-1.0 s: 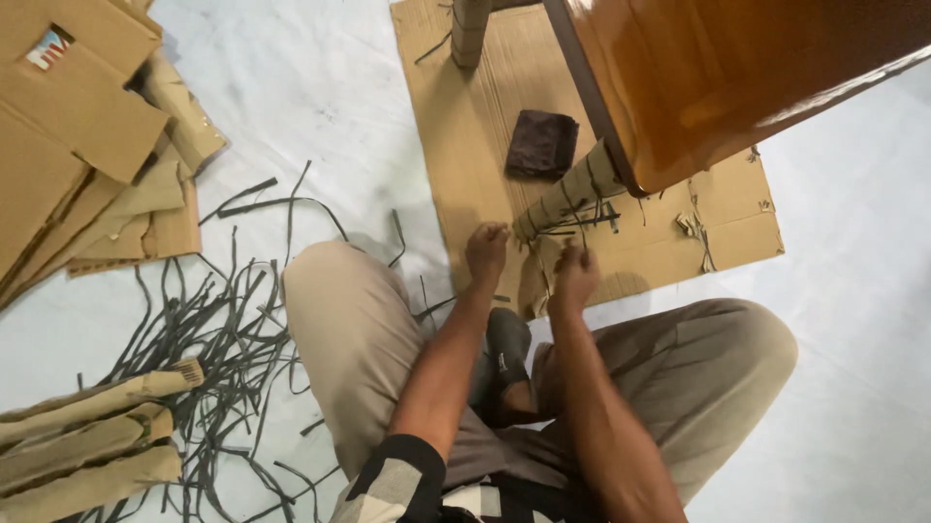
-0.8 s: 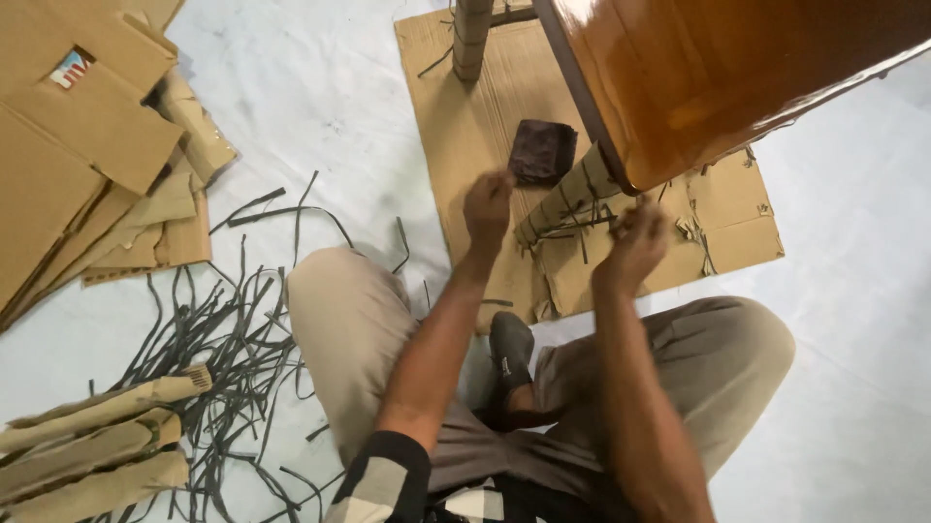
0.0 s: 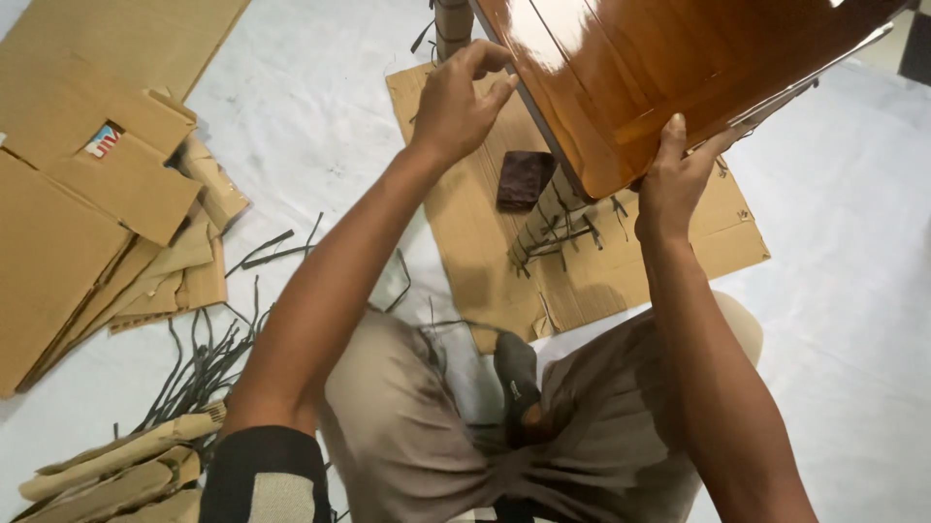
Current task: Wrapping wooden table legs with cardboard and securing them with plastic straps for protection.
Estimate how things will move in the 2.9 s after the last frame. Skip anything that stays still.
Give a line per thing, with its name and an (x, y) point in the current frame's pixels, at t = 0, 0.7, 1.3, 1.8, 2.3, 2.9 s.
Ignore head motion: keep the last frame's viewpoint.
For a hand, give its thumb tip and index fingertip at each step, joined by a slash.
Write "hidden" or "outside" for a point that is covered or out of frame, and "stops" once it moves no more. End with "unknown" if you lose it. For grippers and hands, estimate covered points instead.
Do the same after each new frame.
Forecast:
glossy wooden table with wrapped legs: (662, 73) (662, 43) (670, 47) (609, 49) (561, 63) (554, 65)
flat cardboard mat: (567, 218) (561, 215) (564, 225) (545, 251) (532, 270) (525, 286)
dark brown folded cloth: (524, 180) (541, 178) (560, 182) (542, 197) (522, 222) (524, 232)
left hand: (512, 79)/(509, 67) (528, 4)/(500, 16) outside/(549, 3) (493, 62)/(506, 71) (469, 152)/(466, 143) (471, 208)/(464, 197)
right hand: (678, 124)/(744, 110) (725, 111)/(727, 108) (796, 115)/(806, 94) (785, 101)/(795, 90) (740, 98)/(735, 88) (717, 81)/(734, 66)

